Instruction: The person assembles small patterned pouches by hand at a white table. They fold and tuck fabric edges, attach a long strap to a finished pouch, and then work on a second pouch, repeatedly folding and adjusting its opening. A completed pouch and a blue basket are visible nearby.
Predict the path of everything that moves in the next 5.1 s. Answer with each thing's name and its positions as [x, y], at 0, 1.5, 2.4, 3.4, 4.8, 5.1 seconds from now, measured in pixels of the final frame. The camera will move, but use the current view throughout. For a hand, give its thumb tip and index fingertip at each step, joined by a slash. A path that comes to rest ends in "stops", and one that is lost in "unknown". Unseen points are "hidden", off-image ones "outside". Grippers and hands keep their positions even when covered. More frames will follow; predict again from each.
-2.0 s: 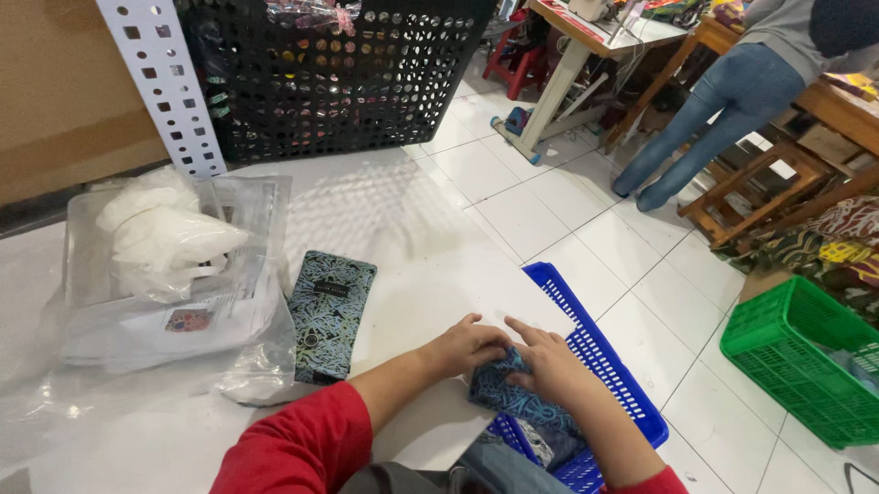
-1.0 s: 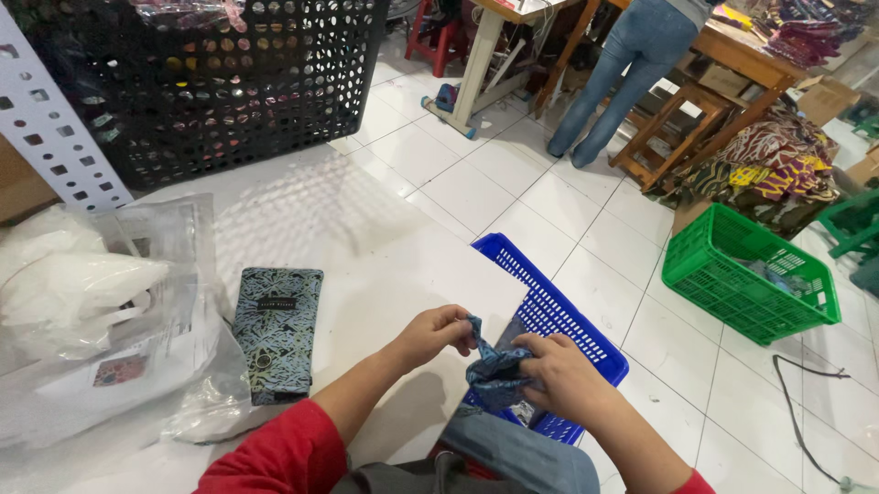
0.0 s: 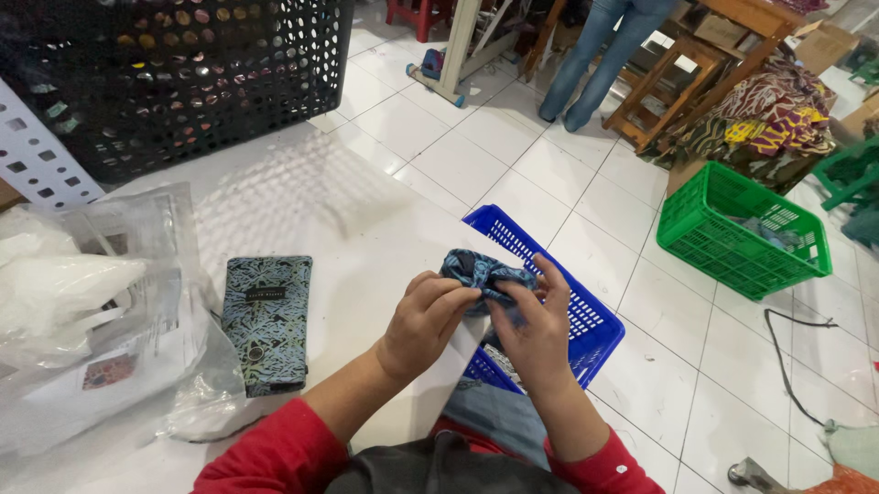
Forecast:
blue patterned pouch: [488, 279] [470, 294] [455, 406] [480, 305] [459, 283] [478, 280]
left hand: [470, 303]/[475, 290] [449, 288]/[440, 264] [458, 355]/[462, 334] [472, 327]/[471, 314] [486, 338]/[481, 325] [478, 328]/[481, 321]
right hand: [490, 304]/[502, 286] [505, 295]/[521, 268] [500, 362]/[495, 362] [493, 332]/[513, 326] [494, 317]/[500, 314] [493, 316]/[503, 311]

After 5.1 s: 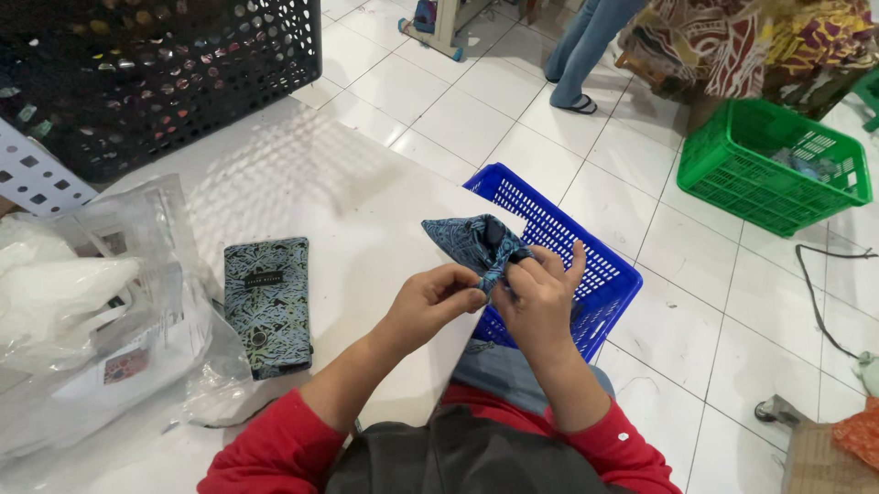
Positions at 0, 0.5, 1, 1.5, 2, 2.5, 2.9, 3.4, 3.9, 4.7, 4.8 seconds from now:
blue patterned pouch: [477, 246] [492, 241] [508, 243] [511, 245] [515, 245] [489, 248] [469, 249] [448, 256] [449, 259] stops
left hand: [480, 295]/[483, 287] [480, 299]/[483, 286] [477, 294]/[476, 279] [482, 285]/[479, 272] [479, 281]/[479, 268] [480, 281]/[477, 267] [474, 279]/[475, 268] [474, 279]/[473, 270] stops

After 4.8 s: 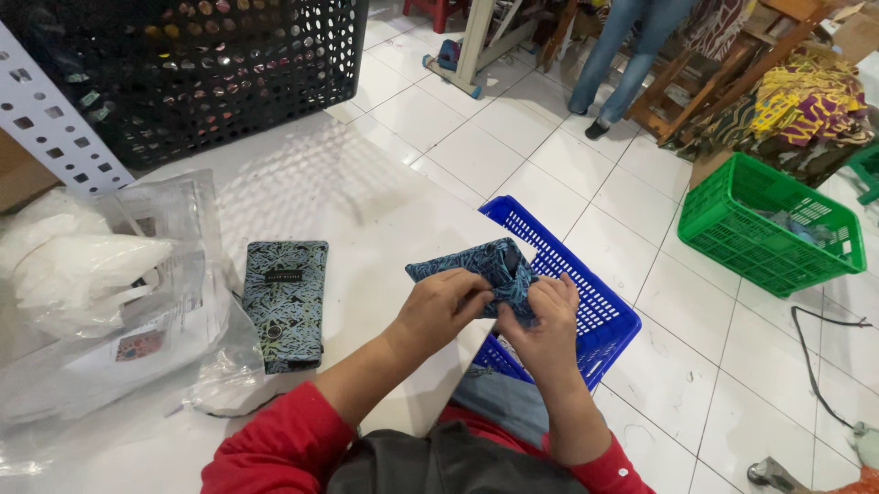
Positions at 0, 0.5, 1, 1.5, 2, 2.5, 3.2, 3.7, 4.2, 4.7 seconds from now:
blue patterned pouch: [478, 269] [486, 282] [493, 294] [515, 293] [515, 292] [517, 317] [465, 248] [449, 251] stops
green-grey patterned pouch: [284, 305] [284, 305] [284, 305] [284, 305] [284, 305] [284, 305] [284, 305] [278, 291] [382, 242] [522, 265]
left hand: [488, 297]/[483, 290] [488, 302]/[487, 302] [486, 310]/[485, 305] [493, 310]/[494, 311] [492, 297]/[482, 290] [496, 331]/[492, 327] [323, 329]/[315, 320] [254, 397]/[245, 400] [370, 297]/[353, 256] [332, 253]/[326, 232]
right hand: [501, 307]/[515, 304] [502, 320]/[521, 315] [506, 326]/[522, 315] [518, 306]/[568, 254] [509, 311]/[557, 263] [488, 342]/[536, 292] [510, 244]/[520, 237] [307, 372]/[292, 341] [442, 263]/[425, 240] [573, 294]/[571, 269]

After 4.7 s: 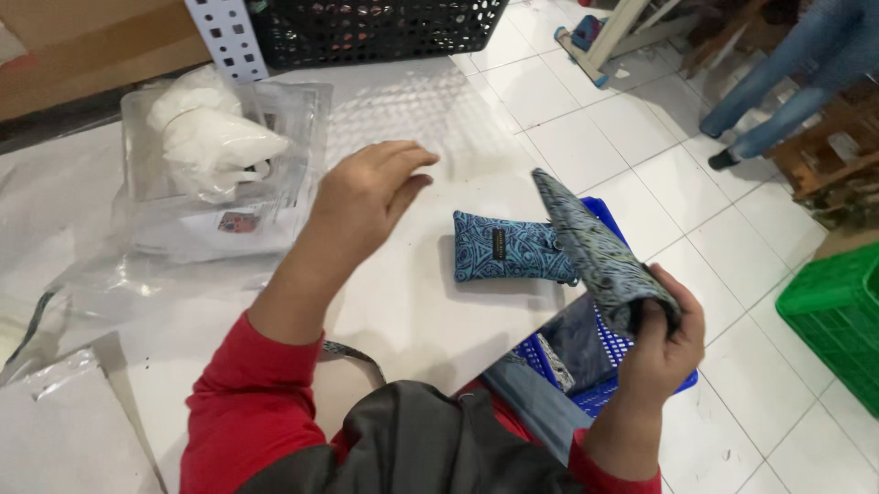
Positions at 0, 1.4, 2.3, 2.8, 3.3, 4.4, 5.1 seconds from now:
green-grey patterned pouch: [604, 257] [455, 213] [455, 213] [455, 213] [455, 213] [455, 213] [456, 236]
long patterned fabric strap: [352, 354] [628, 353] [656, 445] [576, 339] [503, 243] [346, 246] [372, 365]
left hand: [424, 185]/[425, 163] [451, 290]/[461, 267] [465, 363]/[508, 339] [479, 261]/[518, 247] [350, 139]/[358, 89] [551, 332]/[549, 325] [303, 262]/[313, 248]
right hand: [652, 303]/[659, 276] [810, 458]/[784, 474] outside [660, 430]/[657, 423] [748, 439]/[742, 437] [557, 326]/[569, 322] [508, 285]/[505, 261]

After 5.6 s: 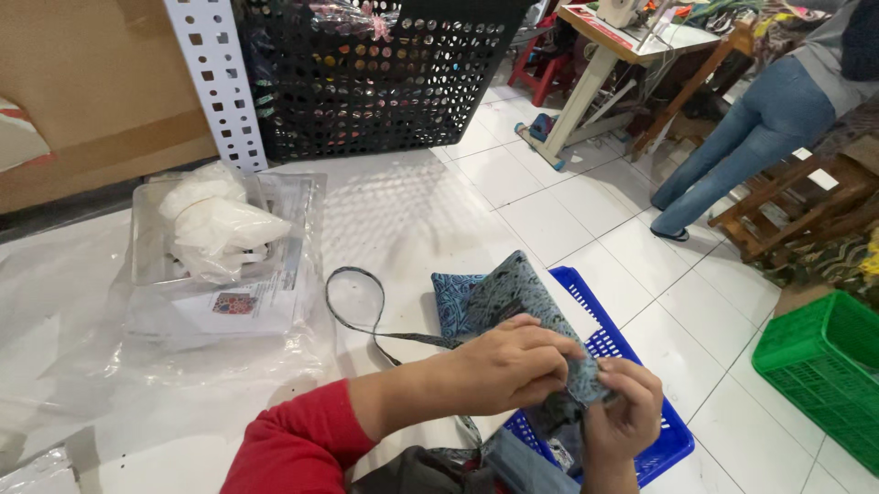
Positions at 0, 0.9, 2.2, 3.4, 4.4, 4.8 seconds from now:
green-grey patterned pouch: [529, 316] [575, 389] [575, 386] [571, 390] [569, 392] [564, 392]
long patterned fabric strap: [374, 331] [379, 327] [400, 332] [414, 325] [425, 331] [416, 339]
left hand: [563, 386]/[558, 376] [542, 381]/[529, 378] [567, 380]/[564, 373] [567, 387]/[578, 377] [569, 397]/[578, 385] [566, 399]/[568, 395]
right hand: [584, 372]/[608, 374] [646, 412]/[645, 403] [573, 387]/[572, 382] [565, 400]/[569, 384] [569, 411]/[574, 401] [568, 420]/[572, 403]

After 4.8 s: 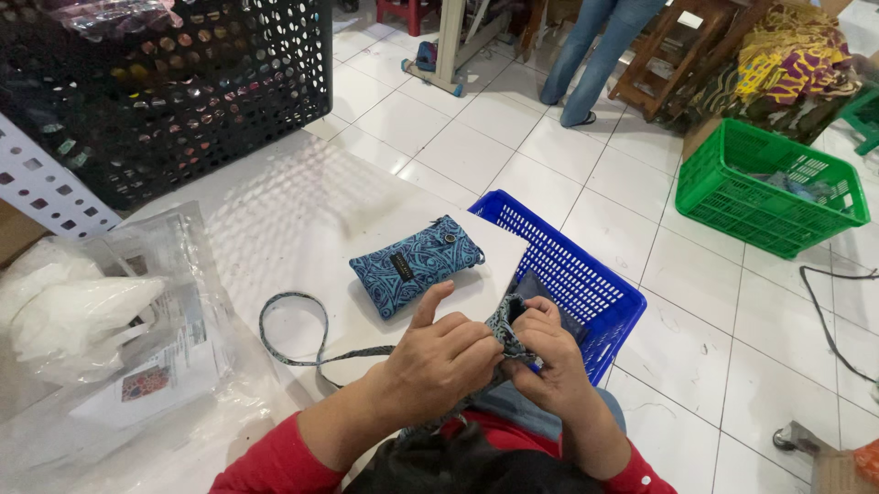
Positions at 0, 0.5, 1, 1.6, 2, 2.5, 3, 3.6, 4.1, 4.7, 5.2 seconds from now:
green-grey patterned pouch: [503, 336] [505, 331] [493, 351] [491, 370] [475, 384] [472, 387] [464, 381] [471, 301] [502, 334] [500, 329] [500, 349]
left hand: [493, 353]/[492, 351] [498, 355]/[489, 351] [494, 353]/[497, 341] [496, 348]/[495, 343] [493, 349]/[489, 349] [502, 352]/[492, 348] [489, 342]/[492, 323] [482, 338]/[478, 310] [490, 335]/[465, 333] [485, 345]/[461, 336] [477, 340]/[460, 337]
right hand: [509, 366]/[507, 350] [511, 361]/[504, 347] [513, 348]/[506, 341] [515, 353]/[508, 343] [510, 361]/[508, 352] [507, 363]/[505, 346] [475, 380]/[492, 316] [517, 329]/[509, 303] [505, 359]/[502, 317] [509, 337]/[510, 313] [511, 353]/[517, 312]

